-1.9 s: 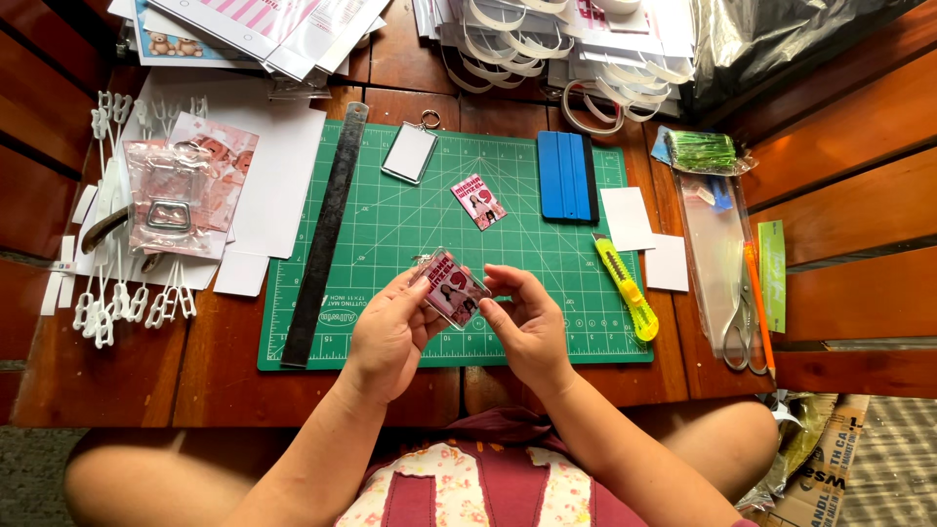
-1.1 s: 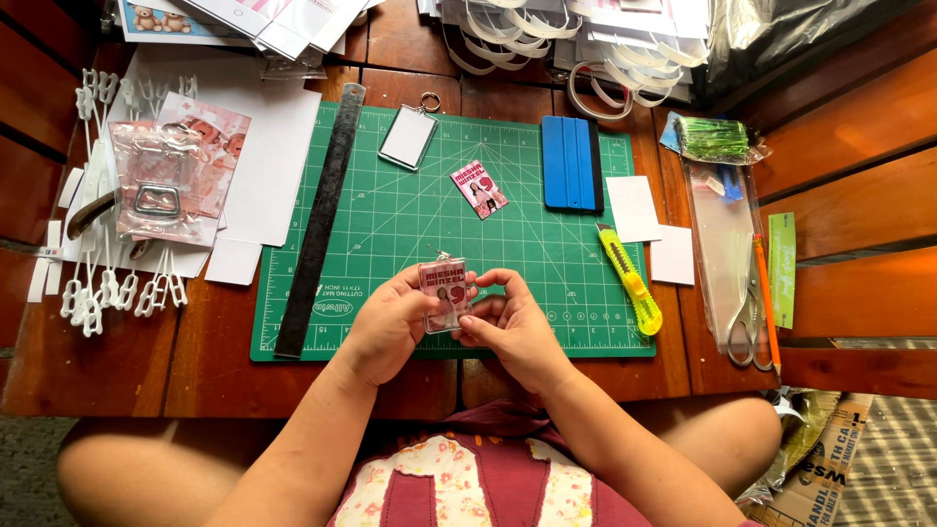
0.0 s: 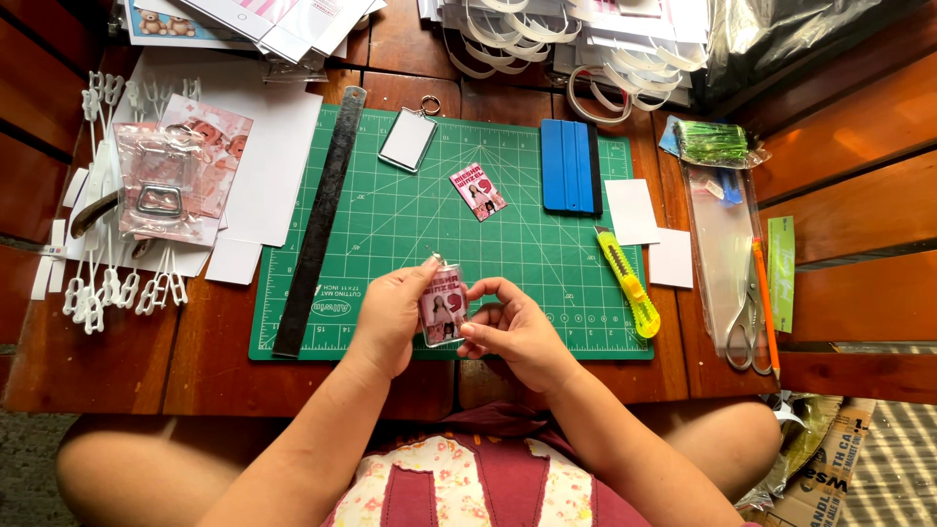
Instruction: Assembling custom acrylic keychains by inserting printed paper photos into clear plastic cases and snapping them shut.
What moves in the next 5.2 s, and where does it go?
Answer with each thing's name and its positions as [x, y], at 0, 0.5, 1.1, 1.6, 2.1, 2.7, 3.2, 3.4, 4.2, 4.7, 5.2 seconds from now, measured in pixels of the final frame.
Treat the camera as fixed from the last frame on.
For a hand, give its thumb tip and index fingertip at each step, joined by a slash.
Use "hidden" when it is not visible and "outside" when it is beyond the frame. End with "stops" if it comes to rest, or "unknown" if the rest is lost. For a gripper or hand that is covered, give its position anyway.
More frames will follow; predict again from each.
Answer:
acrylic keychain with pink photo: [442, 307] [433, 321] [433, 325] [445, 331] [445, 336] [377, 249] [354, 154] [345, 149] stops
small pink printed photo: [477, 192] [477, 192] [477, 192] [477, 192] [477, 192] [477, 192] [477, 192] [477, 192] [469, 187] [507, 216] [502, 241]
left hand: [436, 258]/[446, 279] [397, 250]/[406, 272] [411, 281]/[387, 281] [431, 295]/[407, 289] [431, 292]/[408, 291] [355, 199]/[338, 201] [338, 103]/[337, 101] [319, 100]/[313, 88] [397, 290]/[399, 287] [251, 214]/[245, 208] [238, 129]/[207, 108]
right hand: [462, 330]/[470, 296] [462, 335]/[458, 300] [455, 329]/[451, 308] [451, 304]/[447, 316] [440, 310]/[449, 330] [457, 335]/[451, 302] [453, 334]/[450, 315] [453, 332]/[448, 316] [462, 207]/[489, 179] [501, 232]/[522, 187] [488, 250]/[513, 222]

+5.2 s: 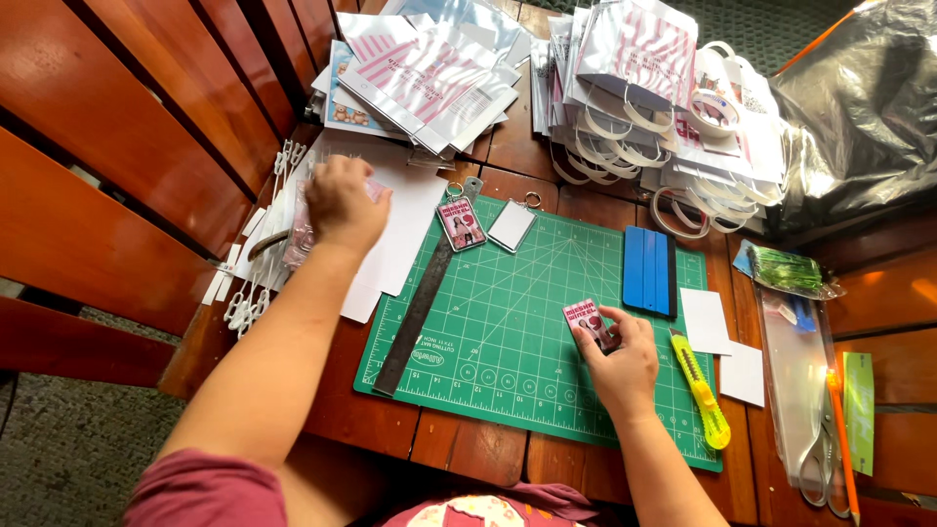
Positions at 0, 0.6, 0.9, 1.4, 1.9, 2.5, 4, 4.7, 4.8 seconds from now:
small clear plastic bag: [429, 158] [429, 152] [432, 198] [516, 398] [525, 364] [538, 376] [533, 397] [542, 416] [544, 421]
left hand: [384, 196]/[368, 178] [409, 151]/[409, 153] [408, 197]/[407, 204] [526, 363]/[516, 349] [549, 382]/[529, 367] [557, 386]/[544, 377] [546, 410]/[538, 422] [554, 407]/[549, 422] [554, 408]/[543, 425]
right hand: [574, 331]/[599, 310] [577, 329]/[592, 316] [578, 329]/[593, 319] [533, 382]/[540, 349] [526, 410]/[541, 393] [554, 395]/[544, 393] [548, 426]/[542, 425] [560, 416]/[549, 427] [559, 415]/[550, 427]

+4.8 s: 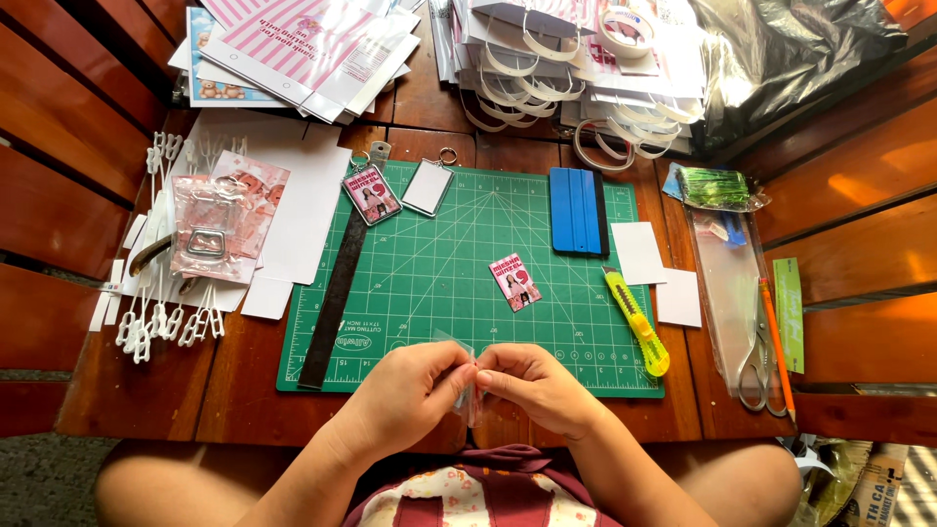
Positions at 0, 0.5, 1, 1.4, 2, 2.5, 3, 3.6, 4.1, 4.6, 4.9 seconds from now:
small clear plastic bag: [467, 384] [466, 377] [470, 361] [467, 361] [437, 335] [474, 344] [471, 357] [467, 340] [399, 307] [395, 285] [410, 280]
clear acrylic keychain case with ring: hidden hidden hidden hidden hidden [480, 347] [479, 359] [481, 340] [489, 323] [488, 338] [487, 332]
left hand: [471, 370]/[464, 389] [474, 368]/[461, 392] [476, 360]/[450, 392] [462, 372]/[441, 393] [497, 369]/[479, 378] [464, 365]/[468, 315] [471, 384]/[471, 331] [431, 327]/[433, 317] [349, 301]/[356, 306] [360, 294]/[351, 290] [386, 286]/[365, 267]
right hand: [478, 376]/[473, 389] [475, 381]/[472, 387] [480, 373]/[482, 378] [482, 365]/[488, 371] [493, 371]/[477, 356] [481, 355]/[489, 337] [489, 351]/[491, 348] [500, 336]/[500, 333] [521, 323]/[523, 321] stops

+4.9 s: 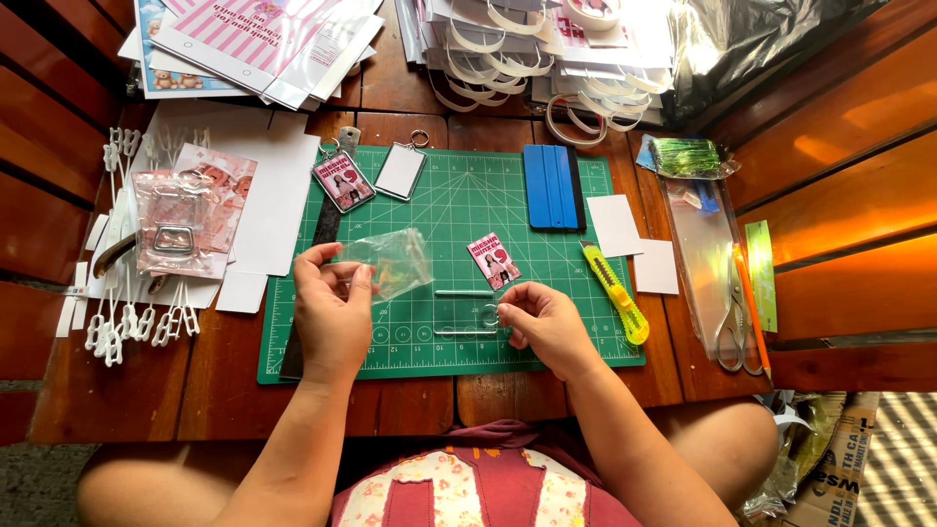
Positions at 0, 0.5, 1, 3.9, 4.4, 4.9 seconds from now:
small clear plastic bag: [387, 265] [389, 250] [576, 367] hidden hidden hidden
left hand: [362, 272]/[339, 254] [365, 267]/[360, 245] [558, 386]/[583, 356] [420, 316]/[414, 287] [428, 323]/[426, 295] [471, 352]/[473, 291]
right hand: [499, 308]/[501, 304] [559, 292]/[561, 281] [606, 384]/[605, 334] unknown

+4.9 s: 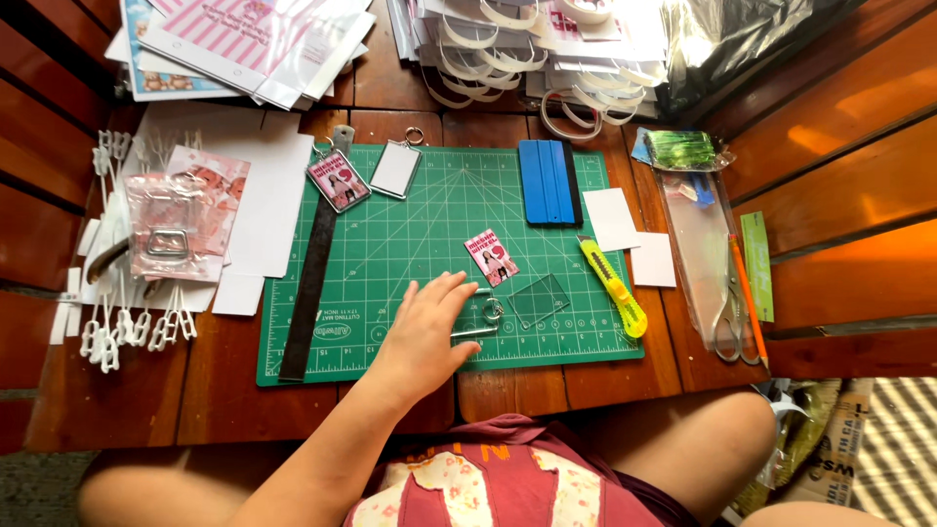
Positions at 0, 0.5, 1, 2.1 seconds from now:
clear acrylic keychain case with ring: [477, 313] [476, 309] [452, 307] [453, 341]
left hand: [472, 349]/[474, 287] [470, 338]/[473, 283] [461, 297]/[452, 303] [437, 300]/[479, 292]
right hand: [848, 383]/[880, 329] [486, 326]/[493, 295] [510, 399]/[504, 379] [539, 382]/[523, 373]

